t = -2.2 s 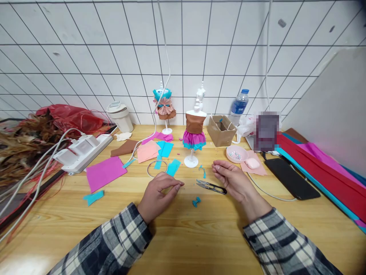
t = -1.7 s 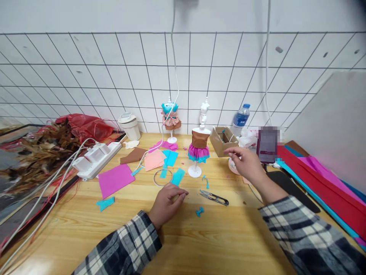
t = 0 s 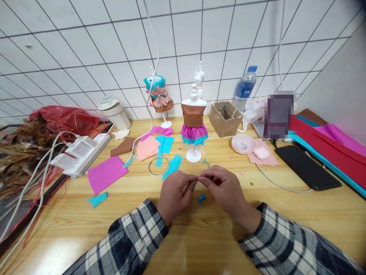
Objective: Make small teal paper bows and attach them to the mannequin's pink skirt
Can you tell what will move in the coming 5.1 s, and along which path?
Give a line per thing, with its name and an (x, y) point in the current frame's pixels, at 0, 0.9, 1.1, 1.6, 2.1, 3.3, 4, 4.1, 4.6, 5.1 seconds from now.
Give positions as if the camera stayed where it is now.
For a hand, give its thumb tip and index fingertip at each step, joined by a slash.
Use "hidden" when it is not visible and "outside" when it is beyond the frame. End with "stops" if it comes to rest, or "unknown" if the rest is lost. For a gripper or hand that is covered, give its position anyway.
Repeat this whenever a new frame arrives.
small teal paper bow: (201, 199) (201, 199) (201, 199) (200, 201) (199, 191) (196, 188) stops
left hand: (195, 182)/(198, 182) (193, 186)/(201, 181) (191, 184)/(194, 182) (187, 178)/(187, 181) (200, 192)/(199, 191) (197, 185)/(197, 191) (197, 186)/(195, 191) (197, 186)/(195, 190) (195, 186)/(194, 190) (194, 187)/(193, 192)
right hand: (199, 178)/(198, 180) (204, 180)/(201, 183) (204, 181)/(201, 184) (205, 197)/(195, 167) (204, 192)/(200, 159) (200, 186)/(195, 187) stops

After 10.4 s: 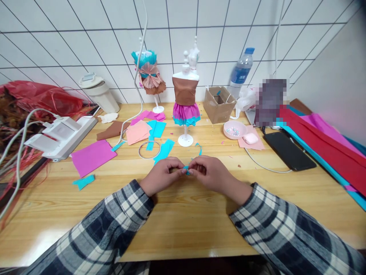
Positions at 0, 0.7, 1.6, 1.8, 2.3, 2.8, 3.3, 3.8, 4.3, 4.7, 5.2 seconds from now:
small teal paper bow: (186, 170) (185, 167) (195, 151) (191, 156) (199, 160) (197, 147) (178, 138) (181, 139) (181, 138) (181, 138) (183, 139)
mannequin with brown top and pink skirt: (185, 105) (185, 105) (182, 106) (177, 105) (171, 117) stops
left hand: (188, 171)/(187, 175) (186, 168)/(185, 173) (192, 131)/(184, 128) (188, 131)/(187, 131) (185, 141)/(183, 146) (173, 151)/(173, 146) (176, 152)/(176, 143) (178, 151)/(178, 145) (185, 141)/(180, 142) (184, 138)/(178, 146) (183, 141)/(177, 142)
right hand: (191, 171)/(189, 170) (191, 171)/(185, 167) (201, 150)/(198, 147) (194, 155)/(190, 151) (203, 158)/(198, 152) (200, 144)/(201, 142) (183, 135)/(184, 136) (184, 138)/(186, 138) (186, 138)/(188, 137) (186, 139)/(188, 138) (188, 139)/(185, 140)

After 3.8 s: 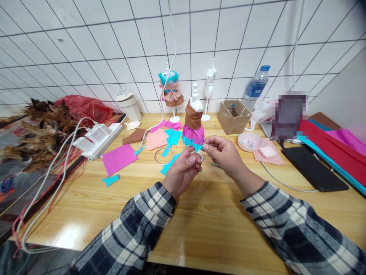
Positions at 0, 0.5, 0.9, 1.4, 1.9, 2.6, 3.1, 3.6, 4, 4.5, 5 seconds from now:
mannequin with brown top and pink skirt: (193, 128) (194, 128) (193, 128) (194, 128) (195, 128) (198, 119) stops
thin roll of white tape: (164, 156) (164, 156) (164, 156) (164, 156) (164, 156) (164, 156) (164, 156) (166, 151) (158, 146) (183, 156) (181, 164)
left hand: (197, 159)/(196, 153) (203, 149)/(197, 150) (202, 147)/(195, 154) (200, 149)/(195, 150) (200, 149)/(195, 151) (199, 172)/(202, 160) (193, 161)/(194, 150) (164, 159)/(163, 160) (159, 147)/(159, 144) (185, 168)/(186, 157) (192, 171)/(193, 158)
right hand: (202, 146)/(203, 147) (204, 147)/(205, 146) (203, 148)/(205, 147) (205, 147)/(202, 148) (204, 147)/(205, 148) (218, 164)/(216, 165) (224, 163)/(222, 162) (227, 161)/(224, 161) (229, 154)/(224, 151) (226, 157)/(224, 160) (220, 159)/(216, 155)

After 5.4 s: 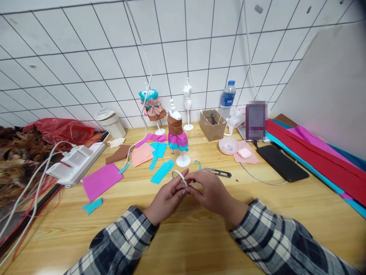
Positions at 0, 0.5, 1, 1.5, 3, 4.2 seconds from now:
thin roll of white tape: (180, 180) (178, 180) (175, 178) (176, 181) (158, 170) (159, 171)
left hand: (189, 190)/(187, 168) (190, 190)/(189, 169) (188, 187)/(187, 168) (187, 196)/(190, 177) (159, 173)/(161, 174) (178, 182)/(186, 181)
right hand: (187, 188)/(186, 184) (192, 187)/(191, 188) (189, 186)/(185, 186) (190, 187)/(183, 178) (198, 176)/(199, 179) (193, 185)/(189, 182)

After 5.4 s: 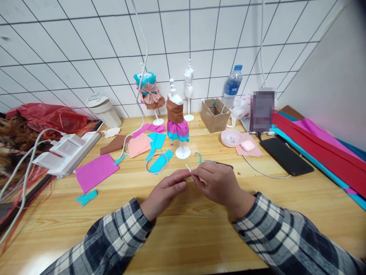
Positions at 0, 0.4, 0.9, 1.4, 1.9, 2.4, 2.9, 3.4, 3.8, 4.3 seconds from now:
left hand: (186, 184)/(194, 174) (190, 176)/(192, 177) (185, 174)/(190, 175) (186, 175)/(193, 175) (191, 178)/(193, 179) (176, 178)/(187, 176) (184, 181)/(193, 177) (189, 181)/(194, 179) (190, 182)/(193, 181) (186, 180)/(192, 182)
right hand: (195, 176)/(194, 177) (191, 173)/(190, 175) (192, 175)/(186, 174) (193, 176)/(187, 173) (192, 175)/(190, 176) (192, 177)/(185, 176) (191, 178)/(188, 178) (193, 179)/(190, 177) (193, 180)/(191, 181) (192, 181)/(189, 181)

